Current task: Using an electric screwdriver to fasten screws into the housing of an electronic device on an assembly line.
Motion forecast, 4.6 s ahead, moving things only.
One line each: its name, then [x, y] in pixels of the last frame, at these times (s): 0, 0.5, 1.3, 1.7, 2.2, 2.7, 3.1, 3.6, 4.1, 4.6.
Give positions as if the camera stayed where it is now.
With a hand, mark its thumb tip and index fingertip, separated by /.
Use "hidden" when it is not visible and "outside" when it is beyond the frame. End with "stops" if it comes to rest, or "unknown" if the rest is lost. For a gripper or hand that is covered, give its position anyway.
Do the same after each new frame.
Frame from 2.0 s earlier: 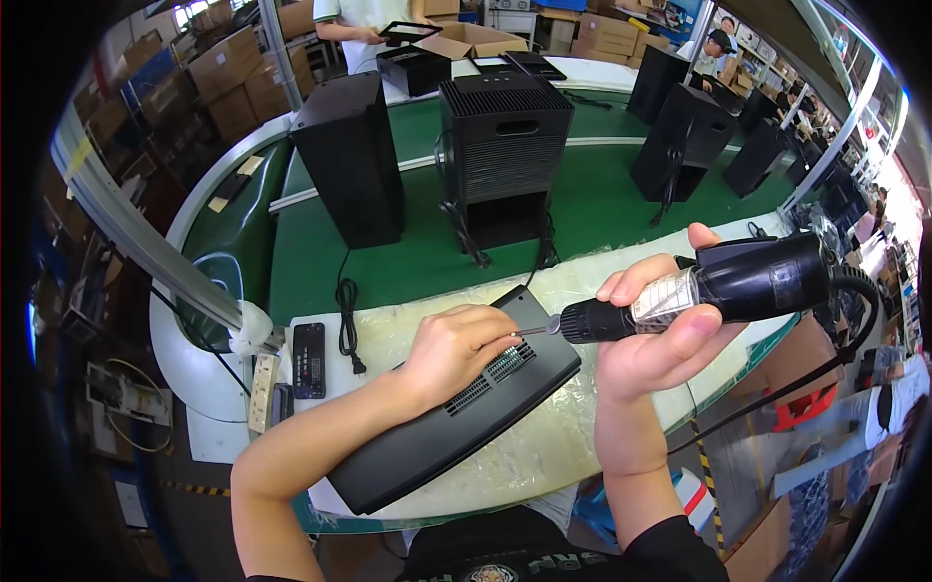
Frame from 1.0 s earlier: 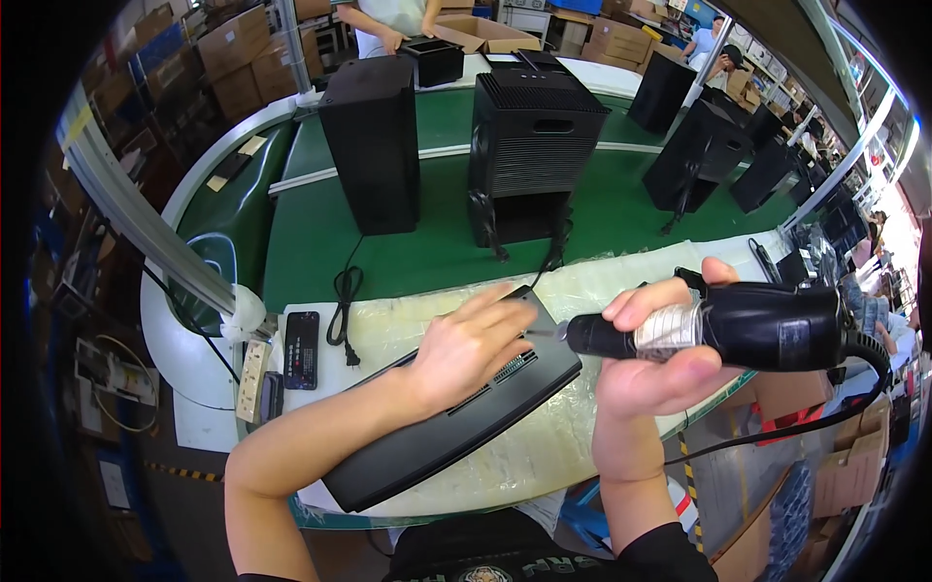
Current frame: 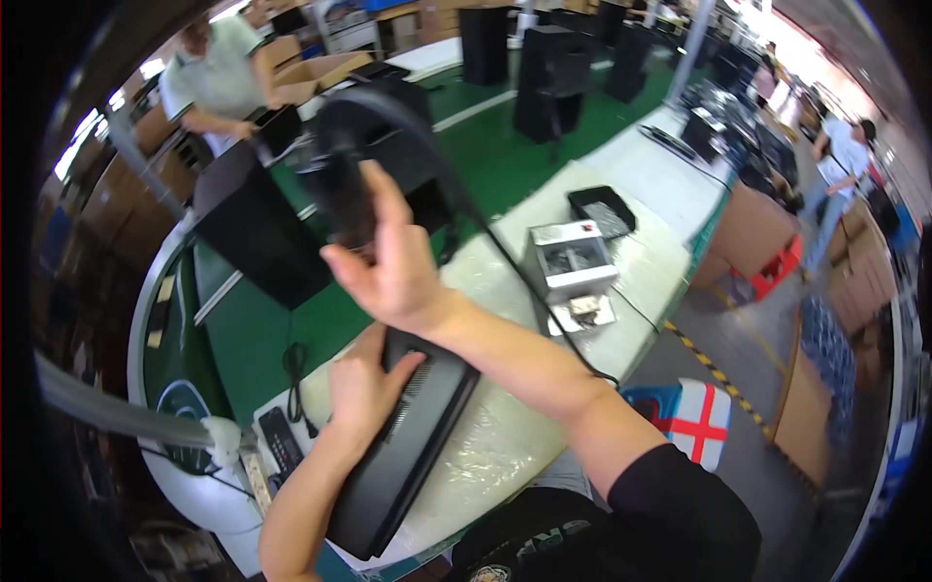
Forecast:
black corded electric screwdriver: [342, 196] [671, 257] [837, 75] outside outside [763, 91] [703, 261] [663, 252] [488, 252] [637, 254]
black vented appliance housing with cord: [408, 436] [395, 430] [453, 403] [444, 387] [442, 380] [433, 370] [456, 427] [414, 411] [425, 417] [433, 413]
left hand: [417, 362]/[385, 324] [271, 514]/[303, 497] [537, 375]/[529, 292] [528, 356]/[520, 278] [532, 346]/[514, 273] [365, 279]/[371, 240] [355, 392]/[380, 378] [328, 336]/[338, 354] [414, 429]/[380, 387] [409, 438]/[372, 395]
right hand: [331, 255]/[375, 164] [646, 271]/[693, 244] unknown

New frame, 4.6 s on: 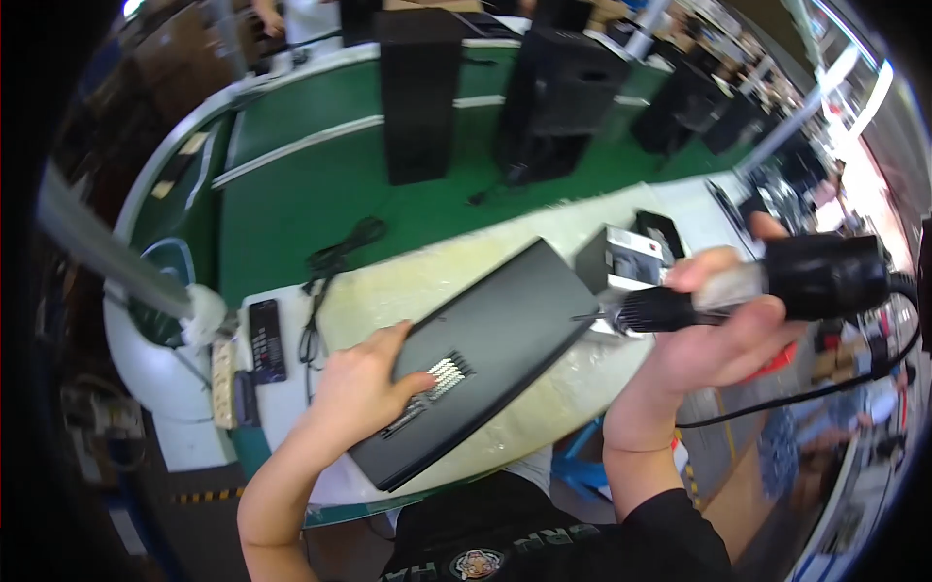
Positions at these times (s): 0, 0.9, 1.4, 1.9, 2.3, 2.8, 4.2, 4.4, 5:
black corded electric screwdriver: [757, 287] [716, 297] [512, 207] [479, 201] [768, 313] [696, 299] [380, 285] [747, 312] [721, 344]
black vented appliance housing with cord: [473, 364] [471, 366] [449, 386] [457, 386] [459, 359] [467, 356] [460, 397] [471, 357] [477, 357]
left hand: [429, 381]/[405, 324] [434, 377]/[407, 325] [436, 380]/[411, 327] [435, 387]/[408, 335] [307, 425]/[283, 406] [360, 430]/[311, 387] [395, 415]/[338, 383] [381, 428]/[317, 386] [404, 412]/[334, 336]
right hand: [773, 303]/[789, 239] [736, 327]/[718, 223] [471, 264]/[531, 162] [442, 273]/[474, 173] [762, 322]/[784, 275] [690, 313]/[718, 291] [358, 393]/[390, 235] [740, 314]/[763, 275] [735, 357]/[721, 292]

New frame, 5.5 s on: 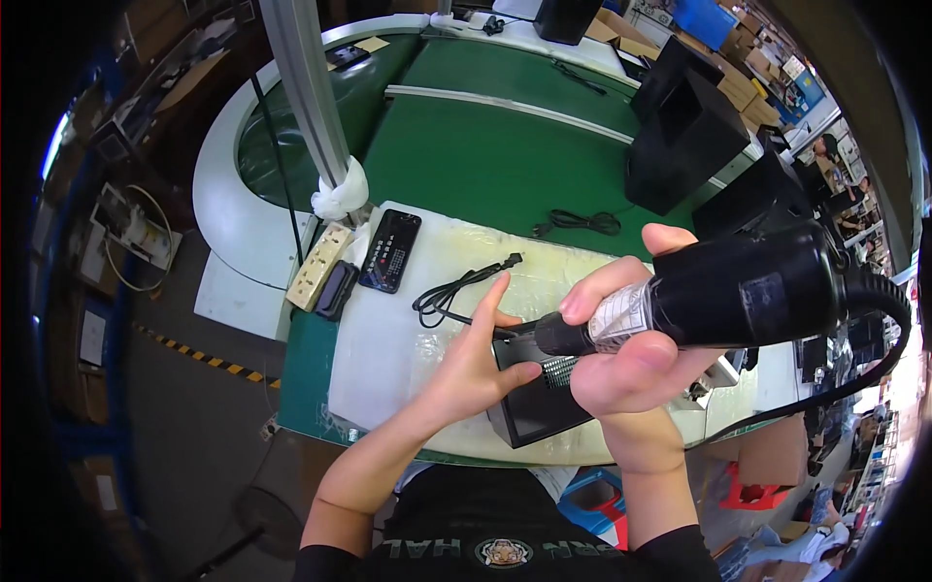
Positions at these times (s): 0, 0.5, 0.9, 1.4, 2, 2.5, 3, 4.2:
black corded electric screwdriver: [692, 298] [648, 269] [595, 236] [851, 412] [791, 404] [789, 384] [785, 386] [789, 424]
black vented appliance housing with cord: [561, 386] [570, 381] [601, 360] [595, 332] [639, 163] [638, 128] [696, 162] [696, 162]
black vented appliance housing with cord: [681, 145] [681, 145] [681, 145] [681, 145] [681, 145] [681, 145] [681, 145] [523, 319]
left hand: [536, 370]/[501, 275] [536, 372]/[494, 281] [493, 393]/[497, 334] [516, 407]/[513, 346] [604, 137]/[604, 146] [629, 72]/[614, 79] [728, 86]/[717, 89] [484, 286]/[527, 280]
right hand: [659, 363]/[695, 224] [581, 348]/[629, 222] [542, 308]/[574, 205] [871, 437]/[880, 366] [804, 422]/[807, 380] [797, 403]/[797, 365] [796, 399]/[792, 366] [792, 424]/[809, 432]

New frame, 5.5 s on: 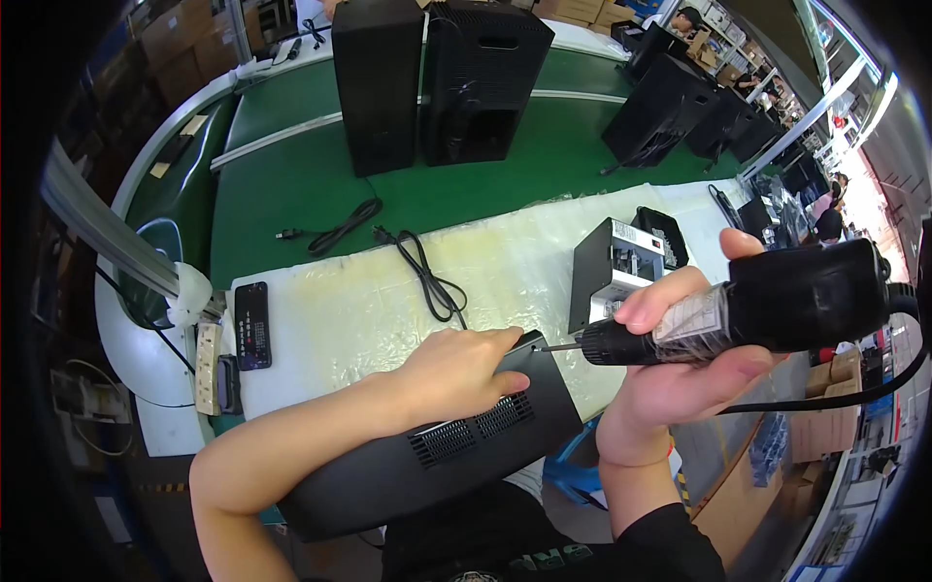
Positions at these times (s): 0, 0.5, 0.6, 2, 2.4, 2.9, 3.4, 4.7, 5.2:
black corded electric screwdriver: [735, 313] [718, 304] [705, 295] [726, 329] [705, 298] [636, 268] [630, 255] [638, 237] [474, 187]
black vented appliance housing with cord: [437, 444] [440, 445] [439, 446] [452, 390] [481, 384] [491, 394] [480, 401] [458, 406] [454, 390]
left hand: [525, 388]/[513, 339] [521, 379]/[506, 350] [521, 379]/[507, 350] [441, 380]/[419, 345] [447, 395]/[437, 341] [451, 394]/[442, 343] [448, 391]/[438, 340] [449, 397]/[425, 353] [417, 397]/[405, 355]
right hand: [775, 366]/[761, 238] [739, 355]/[733, 232] [716, 352]/[723, 233] [740, 342]/[742, 302] [771, 368]/[714, 197] [632, 353]/[663, 167] [631, 348]/[637, 179] [631, 340]/[638, 188] [434, 293]/[547, 140]

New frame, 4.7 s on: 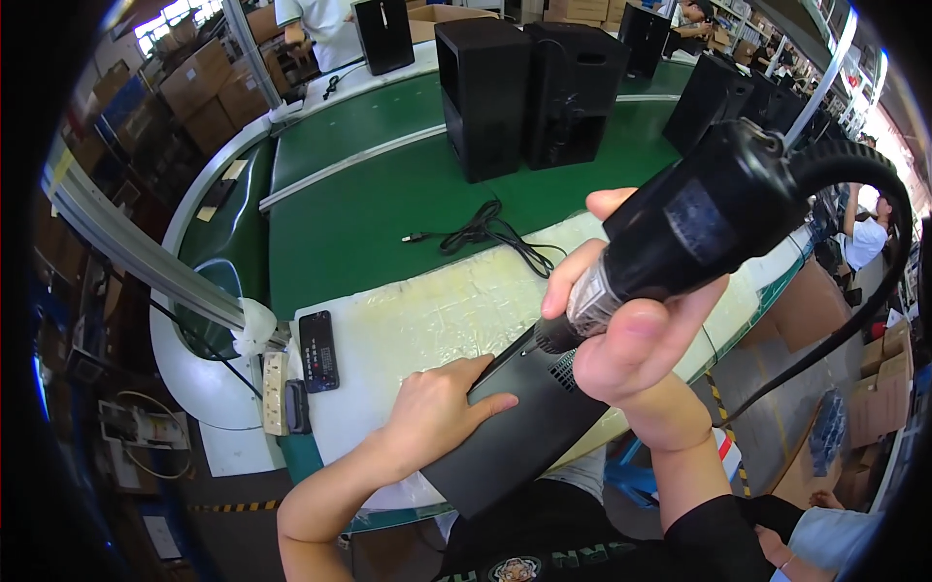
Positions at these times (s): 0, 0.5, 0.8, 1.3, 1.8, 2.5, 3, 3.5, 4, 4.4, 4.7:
black corded electric screwdriver: [663, 240] [522, 214] [494, 197] [769, 282] [830, 251] outside [811, 69] [767, 292] [783, 295] [525, 187] [465, 196]
black vented appliance housing with cord: [524, 412] [540, 399] [514, 386] [434, 423] [502, 411] [501, 410] [496, 399] [478, 364] [490, 358] [481, 376] [470, 387]
left hand: [515, 401]/[491, 363] [485, 404]/[472, 366] [385, 417]/[411, 398] [297, 400]/[278, 336] [564, 332]/[530, 266] [567, 337]/[538, 275] [383, 335]/[413, 324] [421, 243]/[431, 252] [465, 352]/[436, 317] [464, 382]/[437, 336] [464, 380]/[435, 342]
right hand: [661, 328]/[661, 196] [499, 305]/[579, 164] [503, 310]/[550, 161] [757, 290]/[787, 273] [864, 271]/[843, 206] unknown

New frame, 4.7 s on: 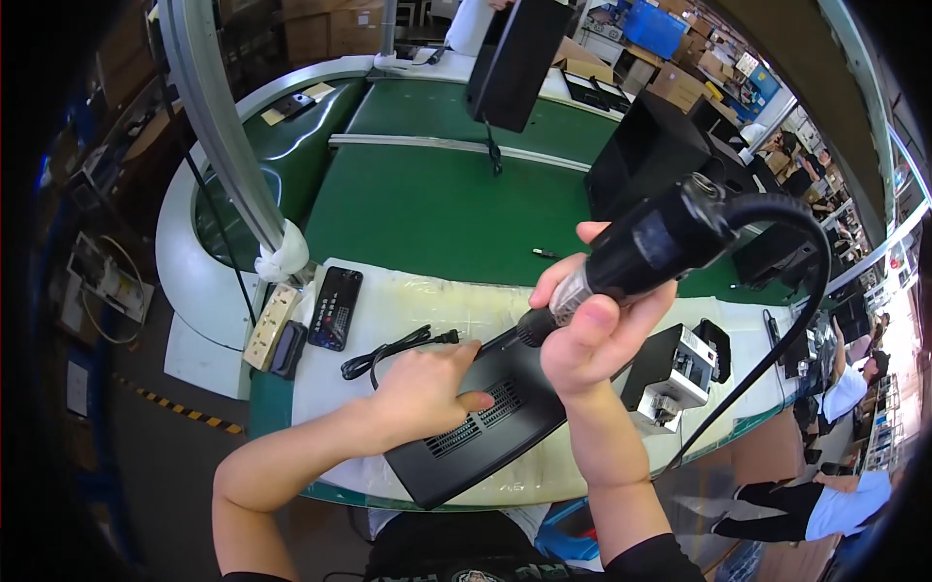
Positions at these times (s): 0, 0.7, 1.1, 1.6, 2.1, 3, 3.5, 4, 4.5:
black corded electric screwdriver: [626, 262] [627, 215] [755, 414] [753, 422] [577, 336] [732, 327] [737, 402] [676, 390] [510, 330]
black vented appliance housing with cord: [488, 407] [513, 394] [496, 375] [537, 376] [518, 402] [510, 387] [530, 365] [530, 388] [547, 385]
left hand: [487, 399]/[471, 353] [443, 402]/[443, 353] [382, 412]/[362, 374] [446, 405]/[419, 375] [465, 407]/[438, 377] [439, 401]/[413, 366] [429, 402]/[409, 366] [470, 408]/[443, 379] [468, 406]/[436, 373]
right hand: [606, 316]/[638, 227] [582, 286]/[660, 215] [740, 414]/[770, 411] [780, 442]/[767, 365] [543, 419]/[580, 262] [700, 393]/[739, 290] [726, 408]/[761, 405] [699, 456]/[689, 284] [435, 397]/[467, 288]

